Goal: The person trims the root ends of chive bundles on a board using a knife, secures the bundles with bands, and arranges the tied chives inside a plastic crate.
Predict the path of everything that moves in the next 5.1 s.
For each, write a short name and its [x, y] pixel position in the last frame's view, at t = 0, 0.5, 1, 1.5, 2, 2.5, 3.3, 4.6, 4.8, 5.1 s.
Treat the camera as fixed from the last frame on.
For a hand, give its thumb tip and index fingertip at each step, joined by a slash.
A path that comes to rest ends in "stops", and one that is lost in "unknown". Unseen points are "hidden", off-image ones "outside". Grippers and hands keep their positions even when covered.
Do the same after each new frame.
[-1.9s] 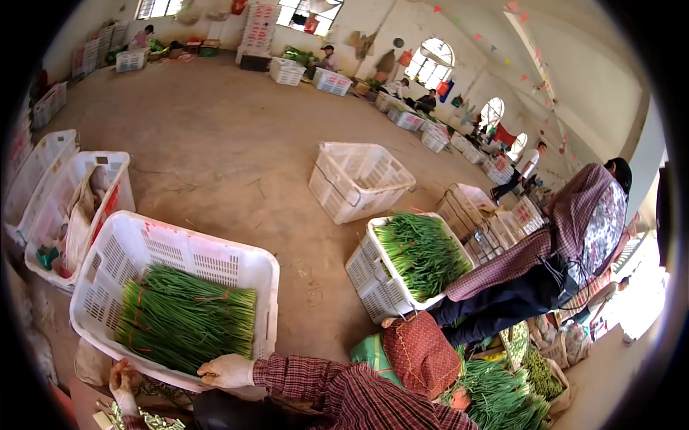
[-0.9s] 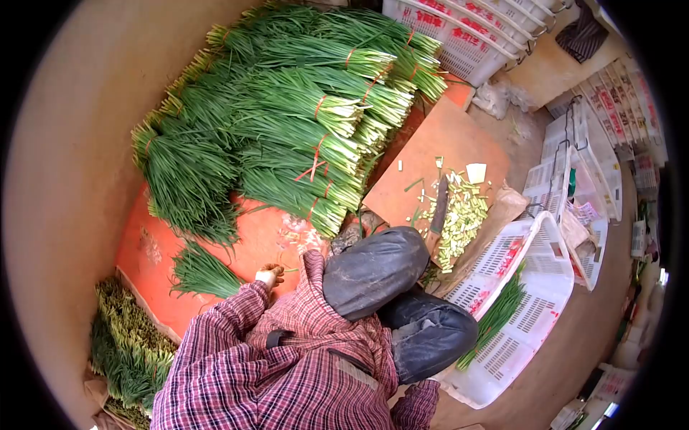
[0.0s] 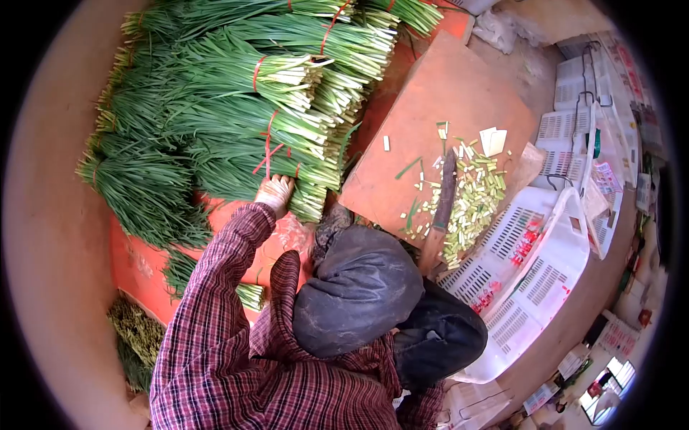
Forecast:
chive bundle tied with a red band: [269, 185] [256, 201] [179, 132] [374, 170] [382, 182] [380, 187] [374, 179] stops
knife with a wooden handle: [442, 210] [442, 210] [442, 210] [448, 206] [452, 206] [442, 236] [424, 220] [412, 206] stops
left hand: [283, 198]/[287, 181] [254, 233]/[245, 188] [173, 186]/[167, 140] [389, 209]/[412, 156] [412, 233]/[437, 164] [417, 230]/[437, 176] [417, 221]/[431, 184] [410, 223]/[434, 184] stops
right hand: [444, 316]/[438, 311] [449, 324]/[448, 316] [467, 335]/[470, 326] [427, 255]/[455, 240] [430, 249]/[445, 233] [422, 289]/[442, 277] [417, 252]/[423, 253] [394, 237]/[405, 237] [397, 240]/[408, 240] [397, 242]/[408, 242]

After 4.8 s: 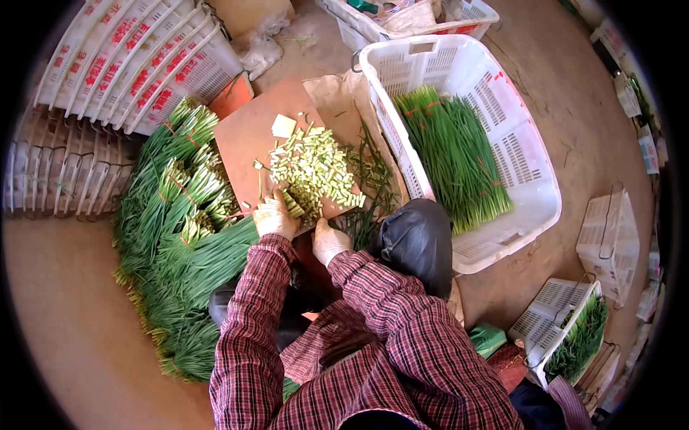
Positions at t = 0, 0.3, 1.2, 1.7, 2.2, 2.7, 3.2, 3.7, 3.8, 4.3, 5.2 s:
chive bundle tied with a red band: [250, 230] [250, 229] [251, 238] [252, 223] [251, 219] [239, 224] [273, 249] [294, 284] [304, 269] [296, 303] [262, 294]
knife with a wooden handle: [309, 206] [309, 209] [314, 207] [302, 201] [297, 189] [294, 192] hidden hidden hidden hidden hidden
left hand: [298, 220]/[275, 192] [298, 220]/[275, 191] [284, 244]/[247, 203] [264, 230]/[254, 202] [259, 224]/[256, 201] [245, 228]/[235, 206] [215, 228]/[243, 190] [242, 253]/[209, 233] [219, 249]/[204, 233] [231, 274]/[216, 245] [233, 283]/[270, 263]
right hand: [312, 235]/[323, 227] [315, 236]/[325, 228] [321, 236]/[329, 227] [309, 223]/[317, 215] [305, 210]/[311, 201] [313, 215]/[321, 199] [270, 272]/[283, 204] [290, 280]/[315, 223] [294, 280]/[321, 223] [301, 291]/[322, 238] [311, 311]/[254, 315]

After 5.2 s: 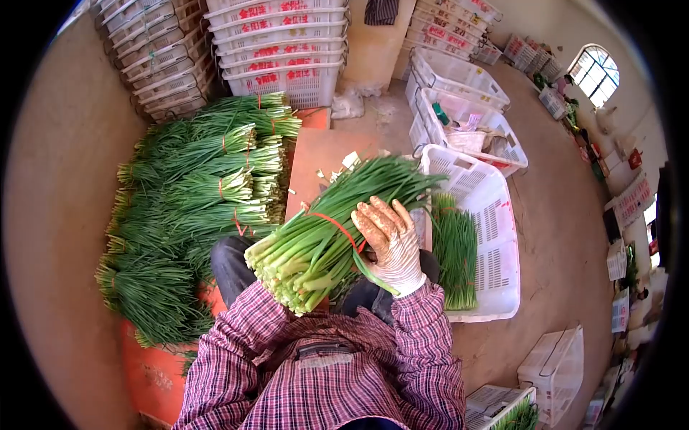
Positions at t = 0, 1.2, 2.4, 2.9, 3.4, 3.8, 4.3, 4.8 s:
chive bundle tied with a red band: [336, 224] [292, 186] [291, 191] [288, 186] [287, 190] [291, 196] [309, 198] [325, 206]
left hand: [304, 213]/[343, 213] [278, 190]/[290, 184] [288, 195]/[291, 187] [306, 206]/[297, 194] [298, 202]/[296, 193] [298, 209]/[295, 199] [314, 224]/[309, 209] [326, 232]/[320, 217]
right hand: [363, 249]/[356, 214] [360, 263]/[370, 242] [409, 279]/[422, 259] [332, 263]/[334, 254] [414, 328]/[418, 323] [363, 288]/[372, 266] [316, 203]/[312, 185] [328, 203]/[332, 199]

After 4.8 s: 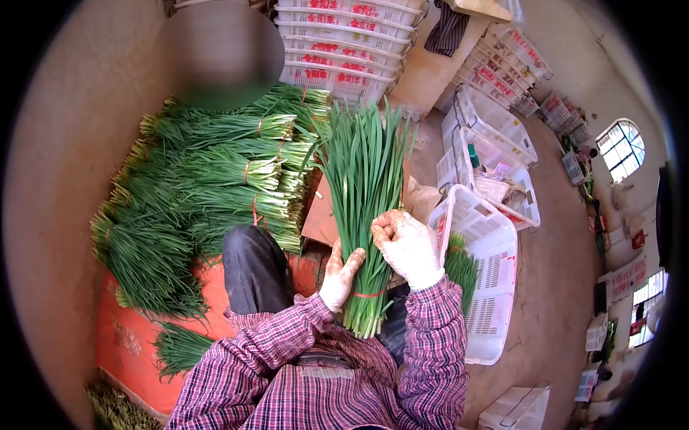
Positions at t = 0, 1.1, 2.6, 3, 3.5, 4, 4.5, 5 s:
chive bundle tied with a red band: [364, 226] [363, 227] [361, 232] [359, 241] [349, 242] [349, 237] [351, 235] [338, 219]
left hand: [360, 252]/[355, 234] [361, 259]/[352, 242] [364, 270]/[358, 245] [343, 258]/[359, 252] [346, 246]/[355, 242] [341, 237]/[352, 233] [353, 235]/[354, 226] [346, 219]/[336, 211]
right hand: [377, 227]/[381, 224] [346, 243]/[363, 238] [355, 246]/[364, 245] [353, 260]/[359, 254] [412, 262]/[421, 255] [385, 290]/[384, 275] [383, 310]/[387, 307] [377, 337]/[387, 317]

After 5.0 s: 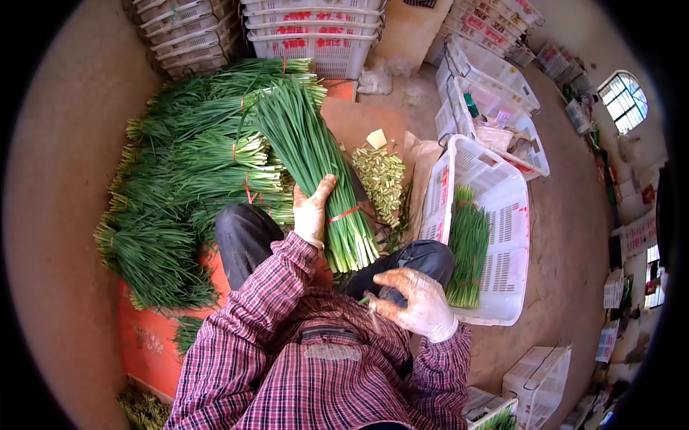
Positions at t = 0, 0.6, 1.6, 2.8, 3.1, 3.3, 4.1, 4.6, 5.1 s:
chive bundle tied with a red band: [323, 181] [368, 186] [334, 189] [332, 191] [333, 192] [332, 192] [331, 195] [330, 196] [328, 190]
left hand: [330, 179]/[321, 173] [333, 187]/[331, 183] [324, 186]/[339, 184] [322, 191]/[334, 186] [322, 192]/[334, 186] [321, 194]/[333, 187] [317, 198]/[334, 189] [315, 198]/[333, 190] [319, 208]/[335, 196]
right hand: [376, 304]/[385, 280] [375, 235]/[381, 209] [383, 280]/[389, 259] [379, 287]/[385, 267] [381, 282]/[387, 269] [381, 283]/[384, 275] [381, 284]/[391, 250] [374, 287]/[379, 265] [379, 264]/[384, 263]

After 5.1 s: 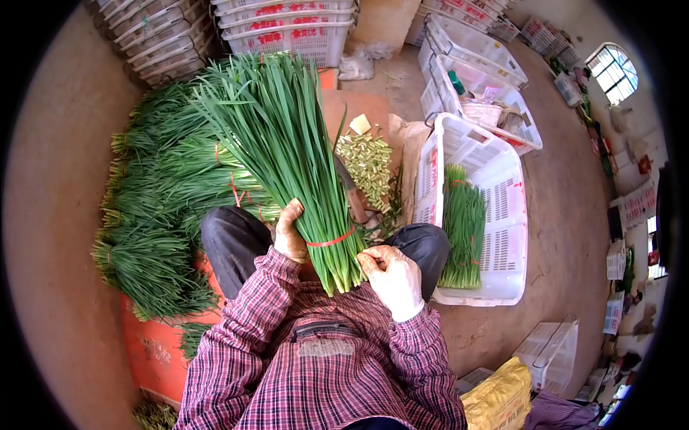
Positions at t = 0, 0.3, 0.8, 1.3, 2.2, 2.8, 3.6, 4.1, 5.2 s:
chive bundle tied with a red band: [304, 185] [306, 184] [317, 191] [316, 189] [331, 199] [335, 182] [341, 191] [352, 194] [374, 194]
left hand: [296, 205]/[313, 191] [299, 204]/[317, 193] [301, 197]/[317, 188] [304, 198]/[322, 188] [316, 198]/[331, 195] [328, 201]/[325, 178] [335, 202]/[335, 183] [337, 194]/[339, 181] [367, 213]/[364, 198]
right hand: [363, 258]/[369, 256] [364, 257]/[373, 256] [371, 259]/[371, 259] [365, 262]/[373, 258] [370, 269]/[373, 269] [381, 266]/[378, 266] [342, 224]/[359, 198] [367, 212]/[384, 191] [402, 151]/[411, 141]

